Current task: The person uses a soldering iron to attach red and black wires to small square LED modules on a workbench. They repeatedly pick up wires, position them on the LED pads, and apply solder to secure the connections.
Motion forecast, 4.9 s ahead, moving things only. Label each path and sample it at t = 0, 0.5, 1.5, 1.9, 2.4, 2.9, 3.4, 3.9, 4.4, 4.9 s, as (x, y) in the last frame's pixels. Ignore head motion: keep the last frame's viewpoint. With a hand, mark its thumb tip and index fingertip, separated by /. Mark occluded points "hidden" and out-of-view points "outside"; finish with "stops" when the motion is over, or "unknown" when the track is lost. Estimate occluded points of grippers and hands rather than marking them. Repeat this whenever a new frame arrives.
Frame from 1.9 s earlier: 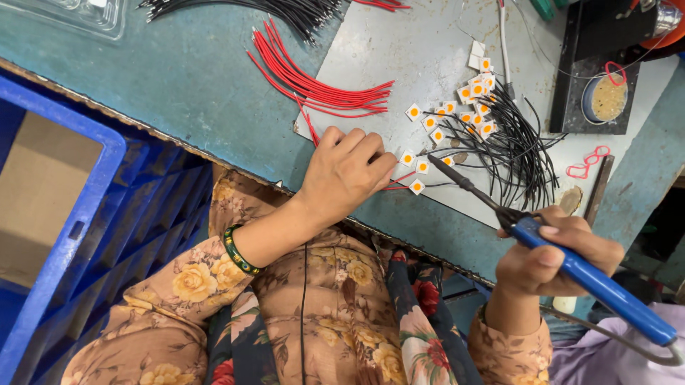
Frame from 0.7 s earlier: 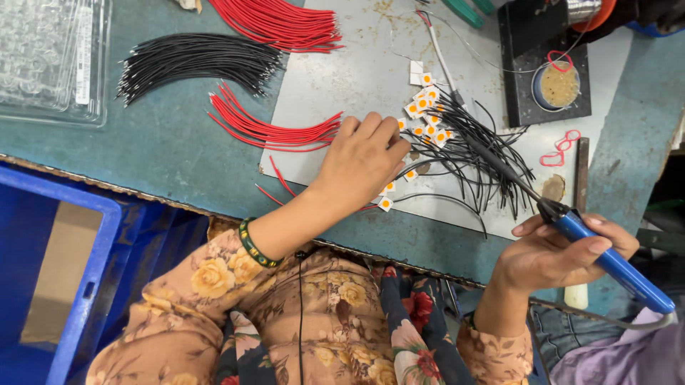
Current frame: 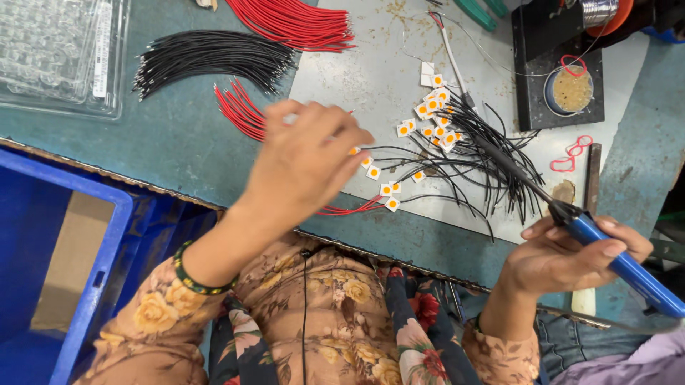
blue soldering iron: (573, 221) (562, 215) (489, 230) (471, 231) (460, 229) (455, 230) (450, 234) (459, 235) (446, 233) (490, 233)
square LED module with black wire: (354, 151) (342, 157) stops
red wire: hidden (302, 137) (270, 173) (267, 175) (265, 176) (265, 176) (265, 177) stops
left hand: (359, 156)/(361, 146) (315, 144)/(310, 133) (357, 187)/(353, 181) (356, 189)/(353, 184) (357, 189)/(353, 184) (357, 190)/(353, 185) (356, 191)/(353, 185) stops
right hand: (623, 250)/(604, 230) (607, 239)/(590, 223) (503, 247)/(515, 220) (472, 248)/(490, 220) (459, 247)/(476, 219) (452, 246)/(470, 218) (441, 246)/(460, 221) (456, 250)/(475, 223) (439, 242)/(458, 220) (500, 248)/(520, 221)

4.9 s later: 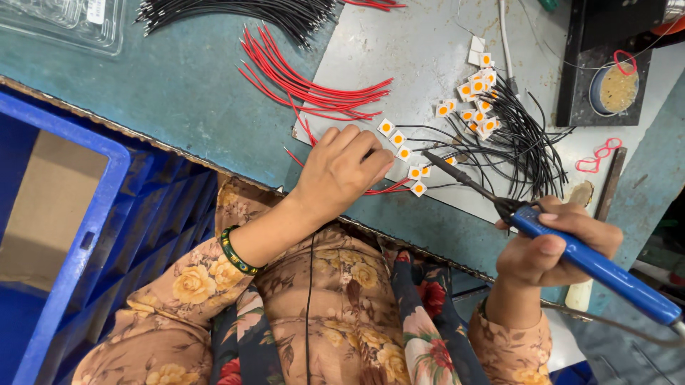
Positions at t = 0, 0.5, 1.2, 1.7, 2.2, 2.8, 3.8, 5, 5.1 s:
blue soldering iron: (537, 228) (557, 227) (568, 229) (567, 231) (562, 229) (560, 228) (536, 224) (494, 205) (494, 205)
square LED module with black wire: (404, 153) (406, 158) (408, 167) stops
red wire: (314, 141) (315, 145) (358, 183) stops
red wire: hidden hidden hidden (357, 108) (350, 96) (378, 142) (384, 144) (378, 144) (378, 144)
left hand: (385, 167)/(383, 161) (387, 170)/(386, 166) (361, 110)/(361, 104) (350, 120)/(350, 105) (357, 105)/(357, 92) (379, 151)/(380, 141) (381, 155)/(384, 144) (377, 154)/(379, 144) (377, 154)/(379, 144)
right hand: (554, 247)/(569, 219) (580, 244)/(593, 221) (594, 246)/(606, 224) (591, 246)/(603, 224) (591, 245)/(603, 225) (589, 244)/(599, 223) (554, 245)/(570, 215) (493, 222)/(512, 195) (493, 222)/(512, 195)

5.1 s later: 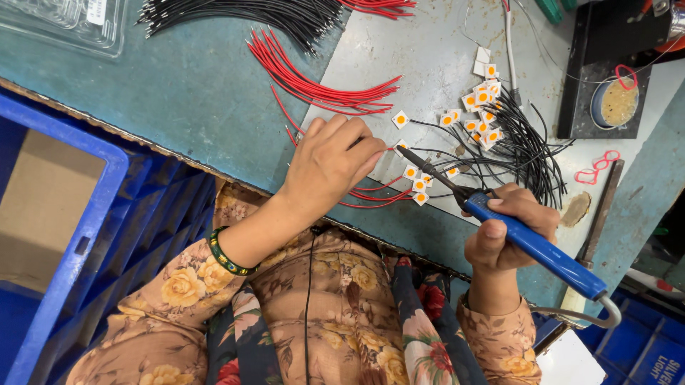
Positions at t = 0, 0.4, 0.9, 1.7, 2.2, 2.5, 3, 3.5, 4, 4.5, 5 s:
blue soldering iron: (492, 212) (490, 212) (481, 215) (519, 230) (532, 232) (540, 234) (543, 237) (532, 225) (522, 210) (499, 191) (498, 192)
square LED module with black wire: (401, 148) (401, 148) (401, 148) (401, 148) (400, 161) (402, 168) stops
red wire: (383, 150) (383, 150) (381, 151) (379, 154) (379, 165) (349, 176) stops
red wire: hidden hidden hidden hidden hidden hidden (355, 68) (373, 119) (376, 122) (384, 124) (386, 124)
left hand: (378, 159)/(381, 149) (378, 159)/(380, 149) (377, 158)/(379, 150) (377, 158)/(376, 151) (377, 168)/(379, 162) (369, 146)/(366, 133) (356, 74)/(351, 66) (374, 126)/(369, 119) (375, 125)/(373, 116) (375, 126)/(374, 124) (377, 127)/(374, 125)
right hand: (492, 229)/(509, 202) (488, 228)/(507, 203) (475, 222)/(496, 204) (523, 247)/(543, 218) (549, 252)/(563, 228) (561, 252)/(575, 229) (563, 256)/(578, 230) (549, 247)/(565, 219) (537, 227)/(556, 196) (496, 199)/(520, 176) (493, 201)/(519, 177)

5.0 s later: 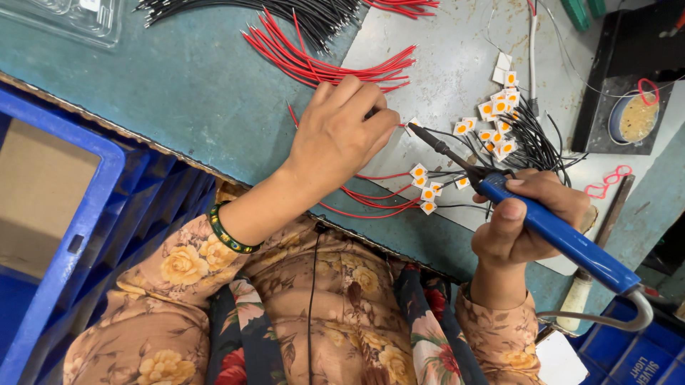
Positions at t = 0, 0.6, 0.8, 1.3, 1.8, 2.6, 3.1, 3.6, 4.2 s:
blue soldering iron: (512, 199) (507, 198) (505, 197) (511, 195) (504, 197) (513, 194) (503, 194) (484, 204) (508, 195)
right hand: (508, 209)/(532, 184) (505, 206)/(529, 182) (503, 204)/(524, 182) (511, 202)/(536, 180) (500, 204)/(523, 182) (519, 196)/(539, 175) (502, 196)/(522, 175) (481, 208)/(507, 188) (513, 202)/(533, 184)

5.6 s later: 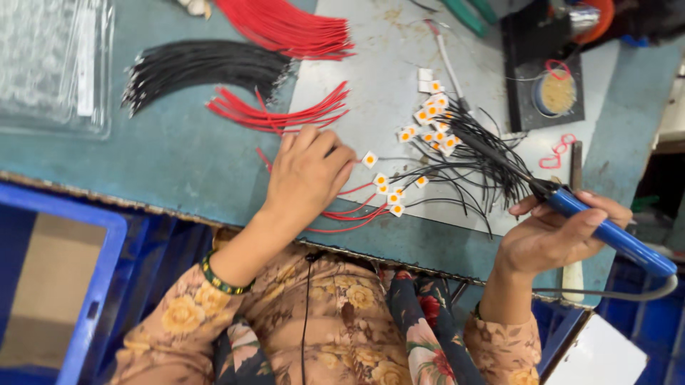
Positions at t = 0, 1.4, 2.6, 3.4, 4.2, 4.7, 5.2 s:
blue soldering iron: (562, 201) (640, 224) (614, 229) (624, 221) (590, 208) (600, 221) (601, 218)
bunch of LED modules with red and black wires: (383, 206) (394, 177) outside outside stops
bunch of LED modules with black wires: hidden hidden hidden hidden (452, 126) (447, 130) (405, 166)
left hand: (352, 167)/(349, 161) (370, 182)/(356, 167) outside (410, 146)/(419, 110) (431, 147)/(441, 133) (435, 133)/(445, 122) (388, 183)/(402, 155)
right hand: (605, 220)/(584, 202) outside/(652, 228) (662, 257)/(628, 236) (661, 256)/(623, 231) (634, 235)/(608, 215) (646, 251)/(623, 222) (644, 249)/(618, 218)

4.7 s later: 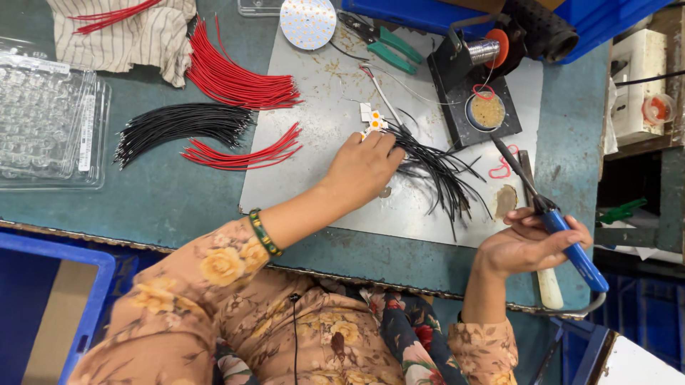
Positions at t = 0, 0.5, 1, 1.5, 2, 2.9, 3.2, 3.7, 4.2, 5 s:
blue soldering iron: (551, 216) (555, 213) (562, 212) (561, 208) (568, 216) (560, 216) (566, 210) (556, 198) (554, 208) (547, 209)
bunch of LED modules with black wires: (394, 163) (357, 201) (343, 202) (331, 195) stops
square LED module with black wire: hidden (349, 169) (349, 169) (349, 169) (349, 169) (313, 166) stops
left hand: (384, 167)/(390, 156) (347, 219)/(351, 193) (337, 210)/(341, 193) (323, 196)/(324, 176) (335, 184)/(334, 173) (330, 199)/(323, 181) (352, 276)/(358, 261) outside/(364, 361) (324, 194)/(319, 179) (326, 207)/(327, 201)
right hand: (597, 237)/(576, 213) (598, 236)/(574, 209) (604, 248)/(575, 214) (603, 238)/(573, 209) (609, 249)/(582, 215) (603, 243)/(573, 214) (611, 239)/(579, 209) (603, 231)/(561, 212) (598, 234)/(566, 209) (590, 231)/(559, 210)

